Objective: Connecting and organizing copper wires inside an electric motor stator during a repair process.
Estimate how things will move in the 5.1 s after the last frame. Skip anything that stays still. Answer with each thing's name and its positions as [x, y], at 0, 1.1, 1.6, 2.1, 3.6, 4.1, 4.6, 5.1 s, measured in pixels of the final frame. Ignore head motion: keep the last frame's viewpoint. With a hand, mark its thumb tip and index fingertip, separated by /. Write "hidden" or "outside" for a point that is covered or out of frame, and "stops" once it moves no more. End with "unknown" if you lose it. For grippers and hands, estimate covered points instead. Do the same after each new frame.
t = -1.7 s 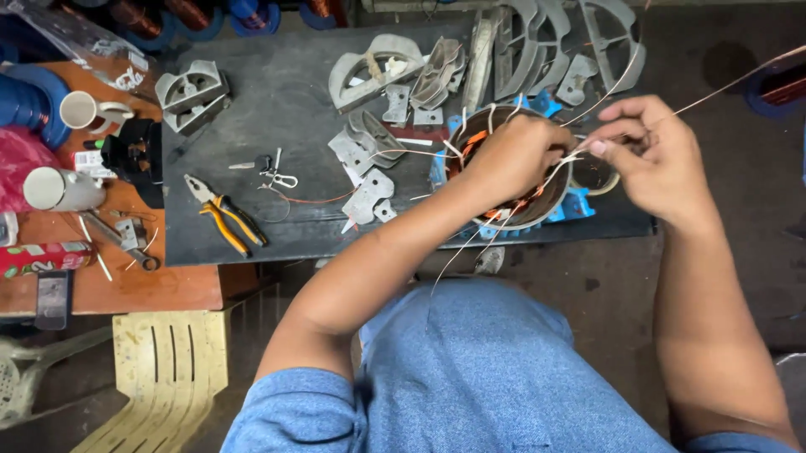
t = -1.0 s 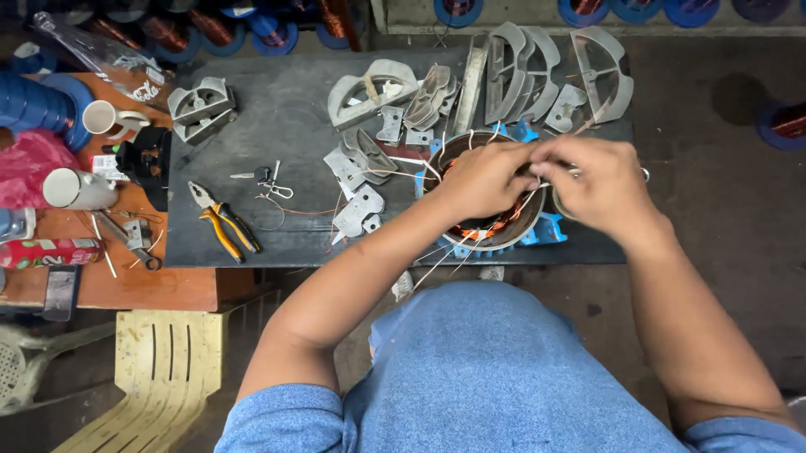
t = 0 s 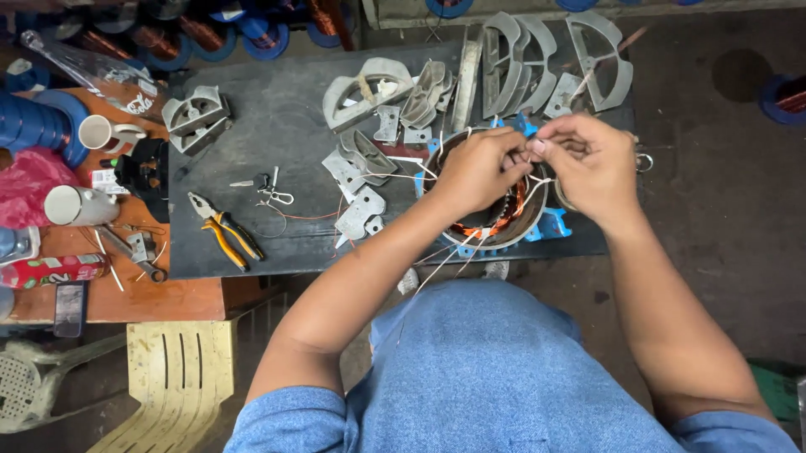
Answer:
long copper lead wires: [570, 103] [605, 140] [613, 139] [618, 131] [570, 91] [566, 80] [566, 88] [596, 124]
left hand: [525, 169]/[524, 160] [476, 133]/[507, 112] [464, 145]/[488, 119] [538, 160]/[538, 110] [527, 155]/[531, 141] [452, 281]/[462, 285] [510, 267]/[416, 226] [482, 261]/[426, 213]
right hand: [541, 141]/[544, 127] [553, 155]/[560, 149] [567, 153]/[573, 148] [566, 150]/[570, 145] [538, 128]/[540, 124] [541, 124]/[539, 129] [539, 129]/[535, 133] [560, 154]/[556, 160]

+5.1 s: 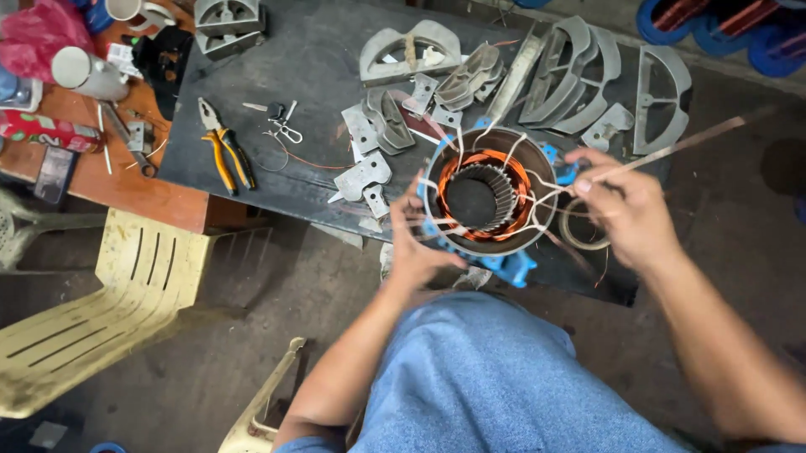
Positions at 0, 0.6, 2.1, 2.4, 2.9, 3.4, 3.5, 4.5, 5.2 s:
long copper lead wires: [623, 167] [644, 189] [600, 215] [594, 215] [585, 197] [580, 213] [580, 214] [571, 213] [573, 221]
left hand: [460, 265]/[423, 199] [519, 184]/[548, 180] [545, 212]/[539, 218] [544, 210]/[539, 217] [545, 207]/[546, 214] [543, 205]/[543, 212] [542, 203]/[541, 213] [540, 202]/[543, 204] [540, 205]/[539, 206]
right hand: [577, 185]/[570, 190] [568, 201]/[567, 197] [575, 204]/[595, 208] [597, 211]/[594, 202] [566, 207]/[569, 190] [562, 203]/[571, 212] [561, 201]/[571, 219] [558, 209]/[560, 202] [566, 210]/[565, 219]

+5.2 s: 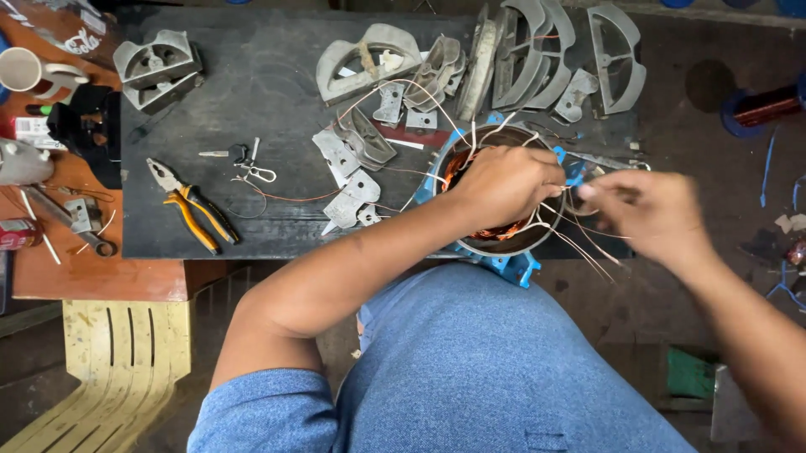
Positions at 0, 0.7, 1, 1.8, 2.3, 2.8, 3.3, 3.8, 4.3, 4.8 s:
long copper lead wires: [592, 199] [607, 160] [595, 171] [587, 206] [587, 200] [597, 193] [601, 179] [599, 194] [601, 209] [614, 192]
left hand: [556, 190]/[555, 191] [557, 188]/[558, 188] [556, 188]/[550, 191] [556, 185]/[561, 183] [558, 189]/[560, 186] [560, 186]/[558, 187] [557, 186]/[557, 186] [559, 188]/[546, 189] [558, 186]/[554, 182] [533, 115]/[564, 40]
right hand: [581, 189]/[582, 197] [578, 189]/[587, 201] [580, 182]/[583, 196] [570, 180]/[579, 187] [569, 180]/[575, 199] [599, 203]/[589, 188] [582, 190]/[581, 188] [581, 185]/[574, 199] [586, 219]/[599, 220] [587, 193]/[573, 178]

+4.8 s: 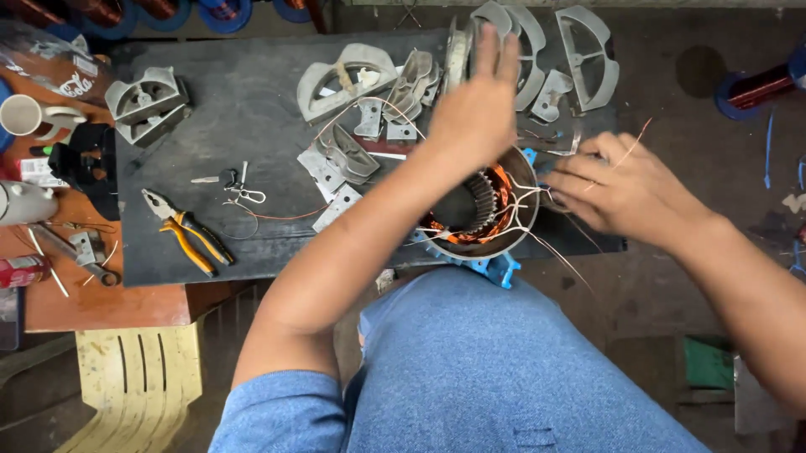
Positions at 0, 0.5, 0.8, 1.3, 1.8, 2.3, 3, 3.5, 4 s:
long copper lead wires: [586, 190] [588, 184] [572, 191] [594, 158] [602, 152] [585, 193] [593, 194] [590, 169] [596, 208]
left hand: [502, 121]/[523, 48] [522, 184]/[542, 167] [536, 197]/[532, 188] [536, 192]/[530, 184] [537, 188]/[529, 186] [537, 189]/[530, 186] [535, 186]/[528, 185] [537, 192]/[533, 178] [547, 193]/[543, 183]
right hand: [561, 192]/[545, 178] [564, 190]/[557, 176] [555, 196]/[557, 186] [553, 187]/[553, 197] [560, 196]/[553, 184] [551, 184]/[558, 197] [561, 195]/[565, 181] [552, 182]/[558, 193] [581, 193]/[578, 186]

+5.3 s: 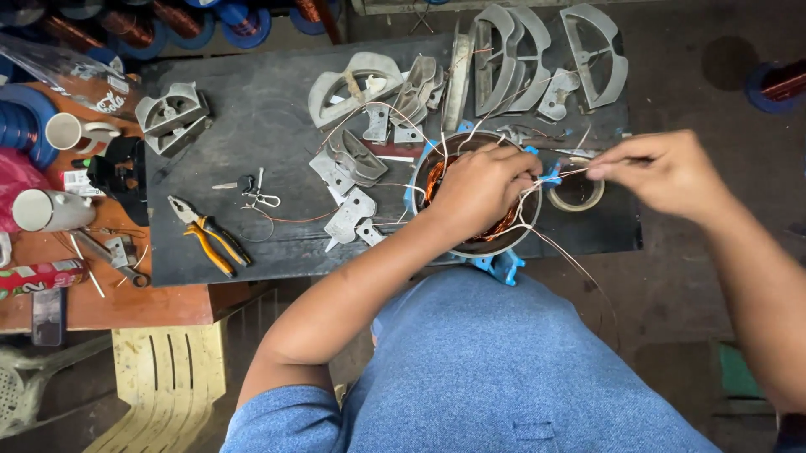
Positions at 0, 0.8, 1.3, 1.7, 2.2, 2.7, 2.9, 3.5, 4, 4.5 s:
long copper lead wires: [604, 164] [648, 170] stops
left hand: [532, 181]/[537, 172] [415, 248]/[432, 236] [453, 326]/[462, 297] [414, 326]/[429, 305] [384, 327]/[402, 303] [482, 262]/[501, 236] [493, 263]/[492, 299] [513, 283]/[509, 306] [454, 240]/[451, 247] [552, 400]/[543, 397]
right hand: [590, 173]/[590, 167] [739, 136]/[745, 133] [788, 254]/[798, 257] [547, 254]/[524, 214] [569, 236]/[534, 223] [611, 256]/[604, 238] [624, 260]/[617, 239] [576, 223]/[568, 208] [581, 221]/[576, 210] [579, 227]/[573, 215]

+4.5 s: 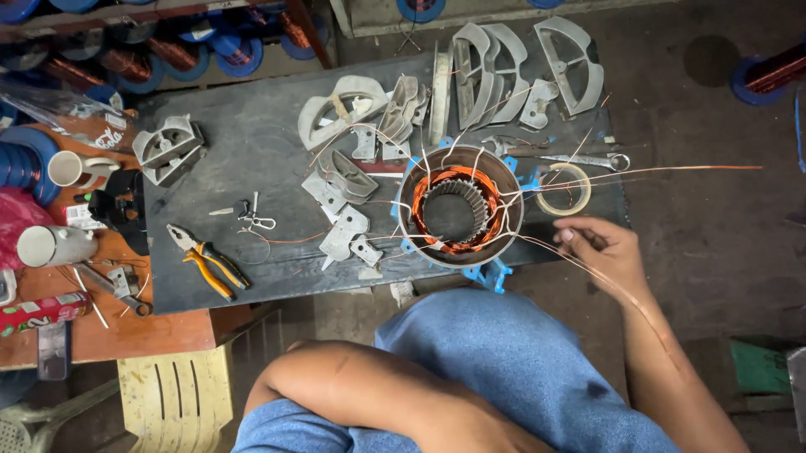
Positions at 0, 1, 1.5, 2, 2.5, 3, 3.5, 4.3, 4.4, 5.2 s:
blue motor stator with copper windings: [461, 208] [462, 208] [429, 202] [436, 202] stops
left hand: [534, 407]/[526, 404] [424, 302]/[388, 228] [391, 249]/[382, 186] [369, 244]/[372, 229] [376, 348]/[376, 326] [369, 268]/[366, 253] [411, 237]/[372, 217] [468, 205]/[412, 161] [453, 188]/[417, 154] [419, 221]/[423, 211]
right hand: [564, 233]/[558, 222] [491, 298]/[501, 267] [416, 306]/[418, 273] [523, 198]/[515, 182] [490, 182]/[485, 168] [553, 188]/[550, 188] [463, 165]/[433, 122] [425, 170]/[427, 172] [436, 167]/[416, 174] [432, 139]/[415, 124]

